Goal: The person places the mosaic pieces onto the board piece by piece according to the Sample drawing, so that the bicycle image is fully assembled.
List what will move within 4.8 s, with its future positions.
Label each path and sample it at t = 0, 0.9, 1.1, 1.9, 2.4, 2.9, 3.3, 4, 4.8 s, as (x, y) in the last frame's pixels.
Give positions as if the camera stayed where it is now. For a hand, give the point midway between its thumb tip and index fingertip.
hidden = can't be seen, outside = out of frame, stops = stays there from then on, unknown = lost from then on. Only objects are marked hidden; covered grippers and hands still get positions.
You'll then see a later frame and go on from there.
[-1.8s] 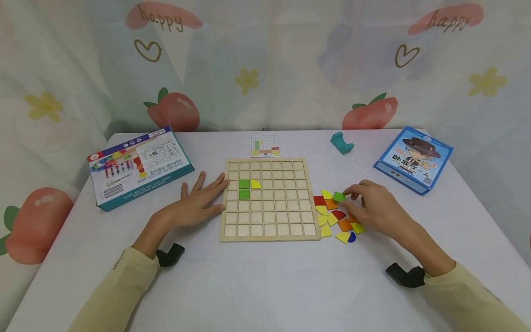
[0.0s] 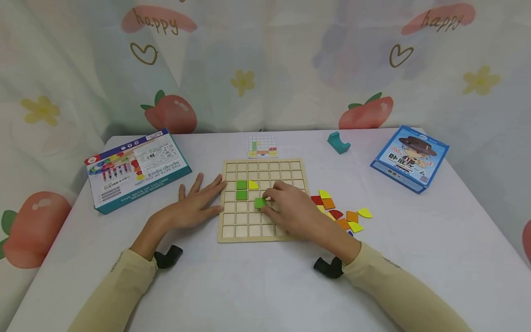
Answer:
green square tile: (260, 203) (242, 205) stops
right hand: (271, 205) (254, 207) (253, 207) (253, 207) (260, 206) (286, 202) (307, 200) (329, 200) (332, 195)

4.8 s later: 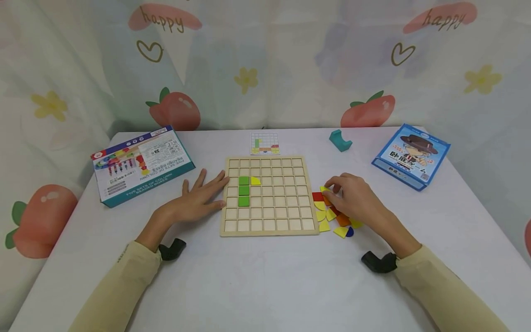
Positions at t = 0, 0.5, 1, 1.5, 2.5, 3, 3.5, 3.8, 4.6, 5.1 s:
yellow quarter-circle tile: (324, 189) (326, 186) (326, 186) (326, 185) (325, 185) (313, 189) (296, 196) (290, 200) (265, 205) (251, 210)
right hand: (333, 192) (334, 189) (335, 188) (334, 188) (333, 187) (321, 193) (305, 199) (297, 202) (272, 208) (260, 212)

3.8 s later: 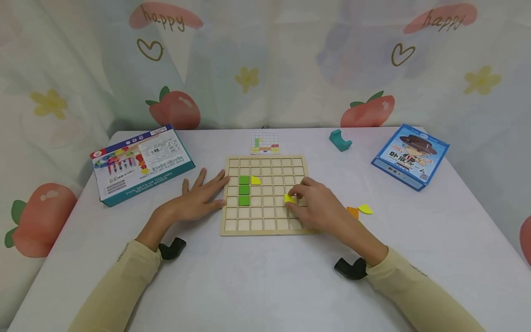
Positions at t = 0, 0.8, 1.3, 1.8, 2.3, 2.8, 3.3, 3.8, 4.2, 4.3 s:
yellow quarter-circle tile: (290, 199) (264, 204) (251, 209) (245, 212) stops
right hand: (297, 202) (272, 208) (260, 212) (254, 214) (252, 214) (252, 215) (253, 215) (267, 213) (287, 211) (295, 211)

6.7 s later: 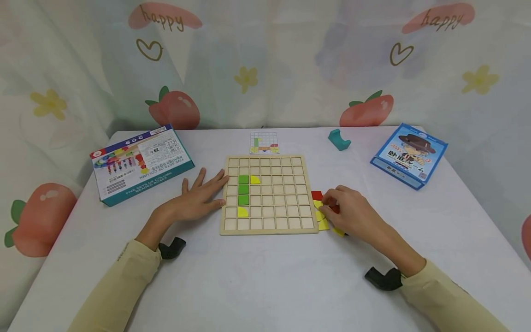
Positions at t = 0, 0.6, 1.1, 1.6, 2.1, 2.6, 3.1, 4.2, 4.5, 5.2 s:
yellow quarter-circle tile: (318, 204) (317, 201) (318, 204) (318, 204) (319, 202) (319, 200) (319, 198) (281, 205) (269, 207) (249, 210)
right hand: (330, 207) (328, 205) (330, 204) (328, 205) (330, 205) (331, 203) (331, 201) (295, 207) (282, 209) (262, 212)

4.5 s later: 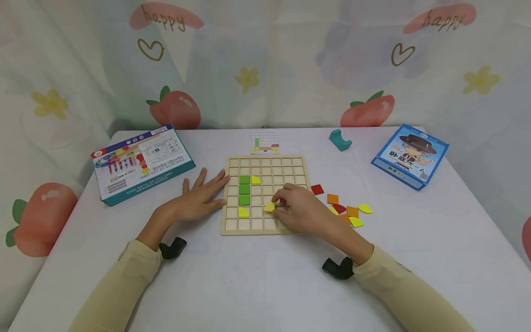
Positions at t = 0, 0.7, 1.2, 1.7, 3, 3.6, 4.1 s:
yellow quarter-circle tile: (270, 207) (250, 210) (242, 212) (235, 212) stops
right hand: (282, 209) (263, 212) (255, 214) (248, 214) (245, 213) (255, 213) (286, 212)

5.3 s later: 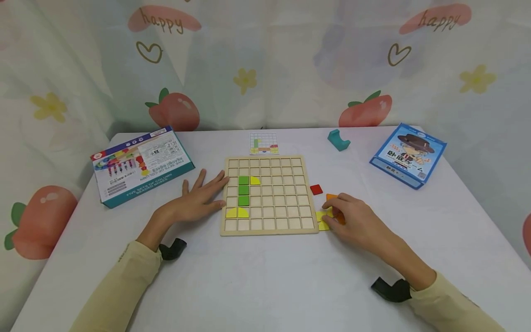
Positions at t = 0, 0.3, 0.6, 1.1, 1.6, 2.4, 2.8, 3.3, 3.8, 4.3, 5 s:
yellow quarter-circle tile: (320, 216) (320, 216) (320, 215) (321, 213) (321, 211) (321, 210) (320, 209) (321, 207) (309, 209) (291, 213) (269, 217)
right hand: (331, 216) (333, 216) (329, 217) (327, 215) (330, 213) (328, 213) (327, 213) (328, 211) (316, 213) (298, 216) (276, 220)

